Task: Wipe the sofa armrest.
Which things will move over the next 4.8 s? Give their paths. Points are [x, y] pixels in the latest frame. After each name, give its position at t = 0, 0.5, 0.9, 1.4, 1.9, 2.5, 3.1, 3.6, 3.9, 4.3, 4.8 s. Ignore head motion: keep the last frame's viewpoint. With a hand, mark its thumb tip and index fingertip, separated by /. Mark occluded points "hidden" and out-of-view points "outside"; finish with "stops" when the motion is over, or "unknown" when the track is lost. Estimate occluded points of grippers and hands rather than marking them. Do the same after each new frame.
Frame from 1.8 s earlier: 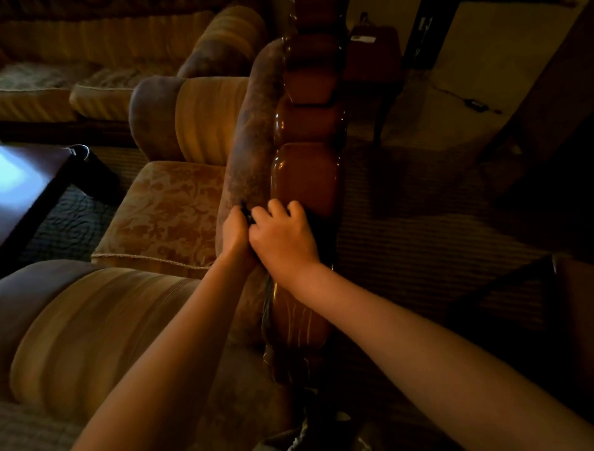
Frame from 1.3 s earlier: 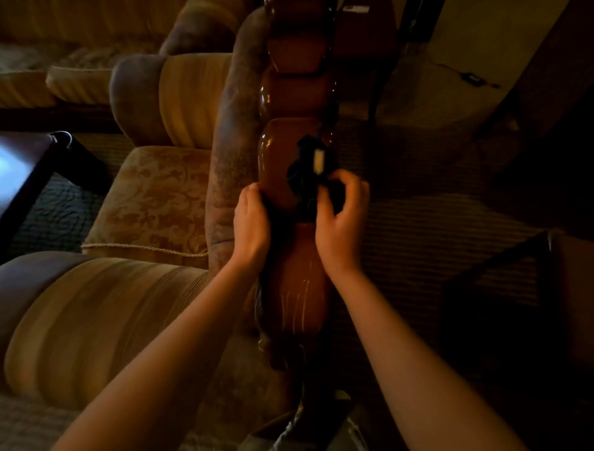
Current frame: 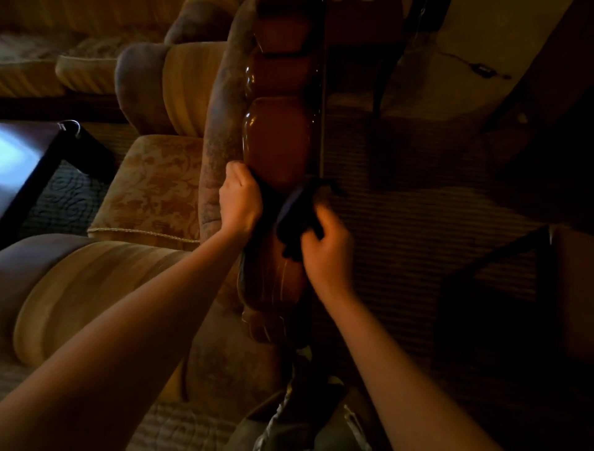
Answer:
dark blue cloth: [299, 216] [249, 241] [242, 216] [295, 214] [279, 205] [270, 239] [270, 259] [277, 196] [251, 231] [254, 206] [240, 211]
left hand: [238, 163]/[252, 172] [207, 232]/[221, 233] [195, 239]/[208, 239] [192, 225]/[208, 221] [191, 223]/[203, 225] [200, 213]/[209, 216] [197, 196]/[206, 203] [203, 189]/[214, 197] [226, 206]/[240, 212] [207, 234]/[225, 228] [191, 236]/[215, 219]
right hand: [306, 220]/[306, 196] [267, 249]/[257, 231] [252, 212]/[241, 197] [234, 212]/[239, 211] [228, 213]/[239, 209] [225, 239]/[237, 230] [225, 262]/[238, 254] [276, 217]/[277, 197] [244, 263]/[245, 245] [254, 221]/[262, 203] [238, 213]/[242, 205]

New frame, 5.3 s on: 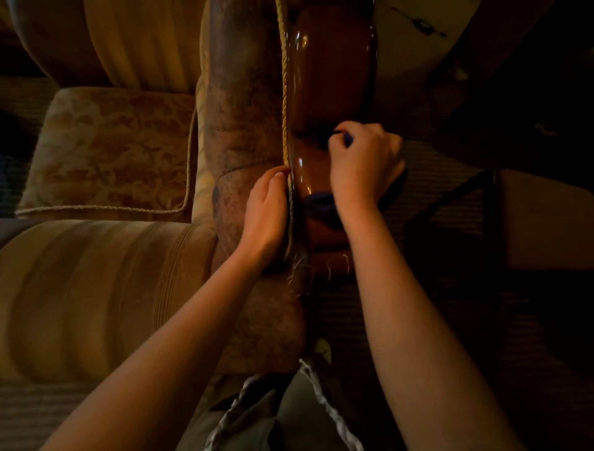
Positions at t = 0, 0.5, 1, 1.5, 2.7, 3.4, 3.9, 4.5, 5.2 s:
dark blue cloth: [327, 205] [371, 190] [369, 188] [337, 208] [328, 259] [333, 271] [316, 307] [293, 272] [326, 274]
left hand: [278, 172]/[298, 167] [290, 208]/[301, 193] [288, 207]/[310, 203] [291, 203]/[314, 201] [241, 248]/[260, 244] [238, 262]/[258, 263] [242, 279]/[260, 275] [260, 268]/[276, 256] [273, 260]/[278, 231]
right hand: [341, 130]/[339, 123] [365, 221]/[367, 198] [364, 222]/[365, 194] [340, 234]/[352, 199] [296, 306]/[300, 298] [290, 277]/[300, 272] [293, 286]/[296, 273] [287, 280]/[291, 270] [358, 263]/[356, 243]

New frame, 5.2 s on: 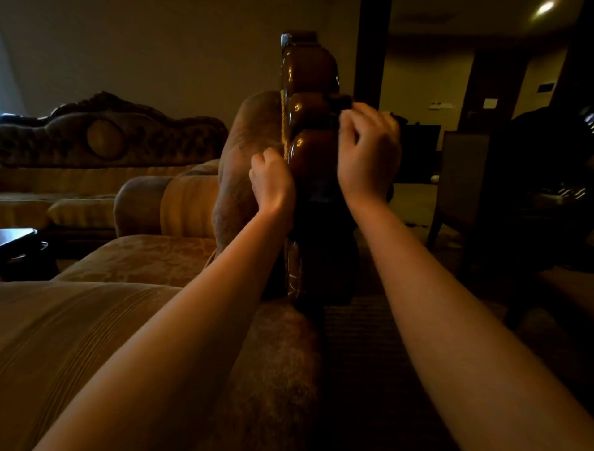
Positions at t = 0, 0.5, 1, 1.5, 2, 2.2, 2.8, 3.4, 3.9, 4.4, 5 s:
dark blue cloth: [329, 205] [342, 210] [350, 174] [390, 204] [352, 224] [351, 155] [351, 203] [307, 116] [303, 145] [330, 116] [278, 155]
left hand: [265, 151]/[274, 157] [278, 165]/[284, 162] [279, 168]/[290, 167] [277, 169]/[293, 174] [278, 170]/[291, 170] [278, 169]/[289, 168] [280, 167]/[283, 165] [268, 132]/[261, 115] [289, 171]/[290, 161] [330, 115]/[298, 104] [273, 180]/[273, 161]
right hand: [348, 114]/[344, 113] [368, 138]/[349, 153] [352, 177]/[357, 158] [336, 141]/[329, 135] [367, 204]/[359, 194] [352, 156]/[364, 133] [366, 203]/[369, 180] [357, 101]/[335, 81] [339, 131]/[344, 94] [376, 126]/[380, 111] [362, 127]/[354, 116]

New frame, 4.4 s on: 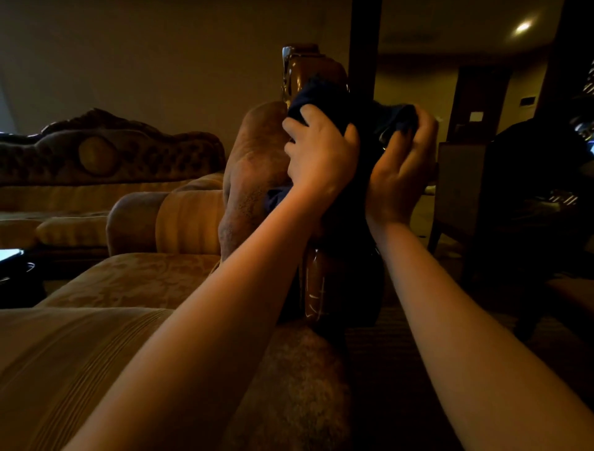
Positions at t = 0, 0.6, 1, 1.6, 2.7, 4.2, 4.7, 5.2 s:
dark blue cloth: [351, 121] [292, 165] [301, 276] [298, 258] [336, 278] hidden hidden [352, 344]
left hand: [351, 120]/[313, 110] [287, 191]/[285, 172] [310, 289]/[307, 263] [293, 272]/[298, 262] [256, 269]/[296, 276] unknown
right hand: [405, 130]/[405, 115] [391, 131]/[378, 120] [378, 138]/[361, 128] [361, 261]/[359, 233] [378, 284]/[371, 251] unknown

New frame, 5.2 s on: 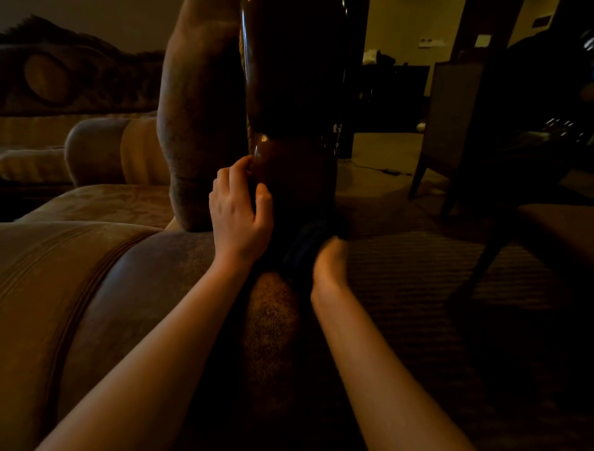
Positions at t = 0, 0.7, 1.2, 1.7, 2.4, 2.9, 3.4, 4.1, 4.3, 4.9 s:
dark blue cloth: [308, 246] [296, 219] [321, 194] [313, 265] [300, 274] [315, 245] [310, 249] [295, 250] [297, 251] [320, 279]
left hand: [260, 183]/[249, 160] [239, 181]/[249, 175] [244, 181]/[249, 175] [244, 180]/[252, 176] [240, 182]/[248, 177] [241, 182]/[250, 178] [239, 184]/[247, 178] stops
right hand: [329, 234]/[318, 232] [317, 213]/[339, 196] [327, 212]/[349, 209] [315, 251]/[300, 252] [312, 232]/[307, 239] [321, 216]/[348, 198] [322, 230]/[342, 214] [317, 211]/[333, 196] [322, 209]/[339, 200] [328, 252]/[341, 246]

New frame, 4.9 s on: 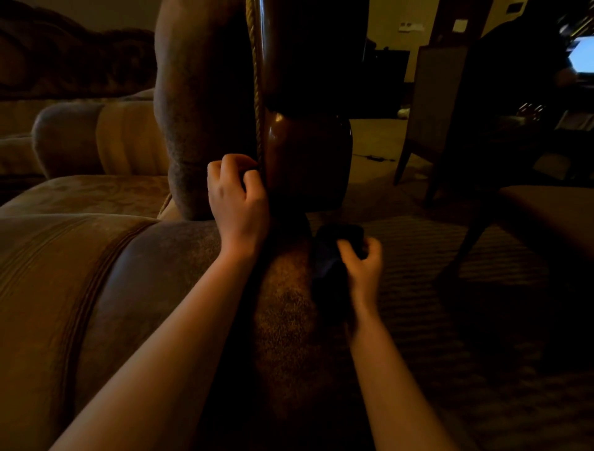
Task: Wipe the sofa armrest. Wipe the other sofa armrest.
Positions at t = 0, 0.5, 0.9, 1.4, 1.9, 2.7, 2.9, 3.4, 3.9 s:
dark blue cloth: [330, 265] [252, 172] [251, 165] [256, 191] [288, 167] [270, 196] [208, 91] hidden hidden
left hand: [248, 169]/[253, 165] [253, 206]/[249, 170] [279, 185]/[280, 178] [273, 226]/[261, 237] [306, 217]/[301, 197] [258, 212]/[259, 212] [180, 98]/[206, 121] unknown
right hand: [339, 238]/[350, 232] [260, 172]/[267, 153] [336, 208]/[335, 193] [333, 212]/[322, 203] [310, 160]/[312, 150] [297, 167]/[295, 168] [255, 23]/[254, 45] unknown

